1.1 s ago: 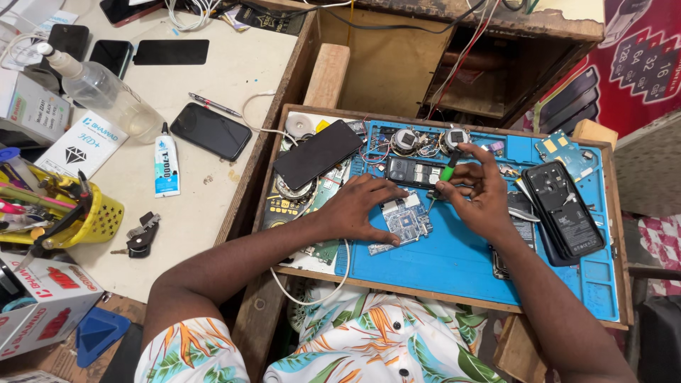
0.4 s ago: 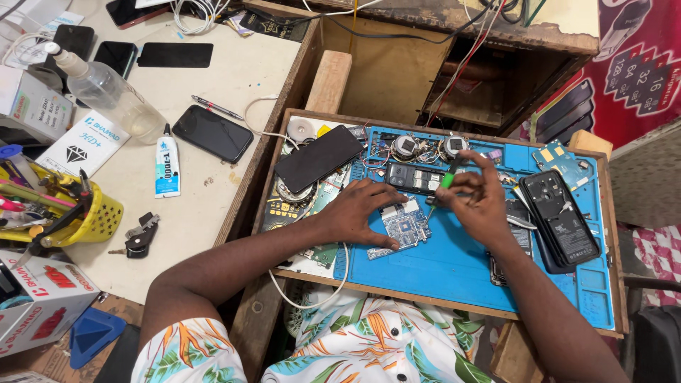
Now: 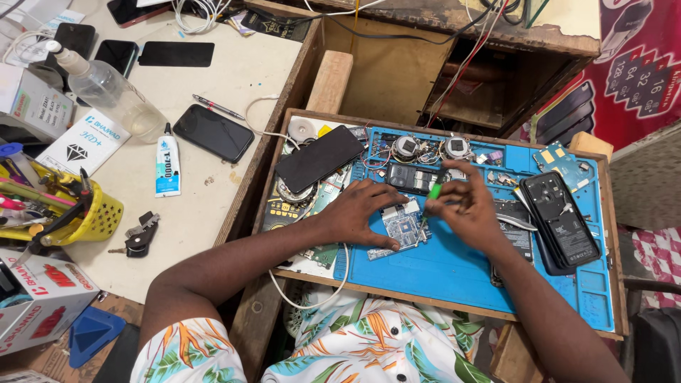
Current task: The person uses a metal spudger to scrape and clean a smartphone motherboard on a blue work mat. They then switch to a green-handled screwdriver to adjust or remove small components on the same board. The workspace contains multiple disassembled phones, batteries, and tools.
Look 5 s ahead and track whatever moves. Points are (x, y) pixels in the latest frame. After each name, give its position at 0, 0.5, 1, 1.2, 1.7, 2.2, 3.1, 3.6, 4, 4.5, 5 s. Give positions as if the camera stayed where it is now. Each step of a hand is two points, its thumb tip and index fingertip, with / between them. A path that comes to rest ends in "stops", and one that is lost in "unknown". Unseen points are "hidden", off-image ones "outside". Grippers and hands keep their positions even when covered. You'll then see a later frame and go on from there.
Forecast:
green-handled screwdriver: (435, 190) (427, 194) (447, 182) (439, 186) (439, 188) (433, 189) (420, 200) (420, 197) (417, 199) (408, 205) (406, 206)
right hand: (431, 204)/(443, 165) (426, 206)/(436, 168) (440, 192)/(458, 156) (436, 196)/(450, 158) (434, 201)/(445, 161) (429, 203)/(439, 162) (421, 213)/(429, 173) (420, 209)/(431, 167) (416, 213)/(427, 173) (404, 230)/(417, 180) (403, 230)/(416, 178)

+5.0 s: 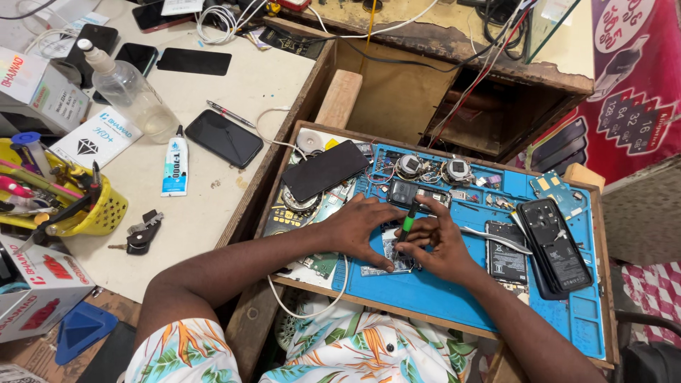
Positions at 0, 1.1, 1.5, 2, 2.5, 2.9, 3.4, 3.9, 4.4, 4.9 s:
green-handled screwdriver: (408, 223) (419, 211) (414, 216) (415, 213) (410, 221) (406, 225) (408, 223) (415, 217) (406, 225) (417, 213)
right hand: (404, 248)/(419, 197) (407, 237)/(430, 189) (405, 241)/(428, 191) (405, 240)/(427, 190) (402, 247)/(422, 197) (401, 249)/(418, 199) (402, 249)/(419, 198) (406, 244)/(427, 194) (402, 249)/(418, 197) (406, 240)/(428, 190)

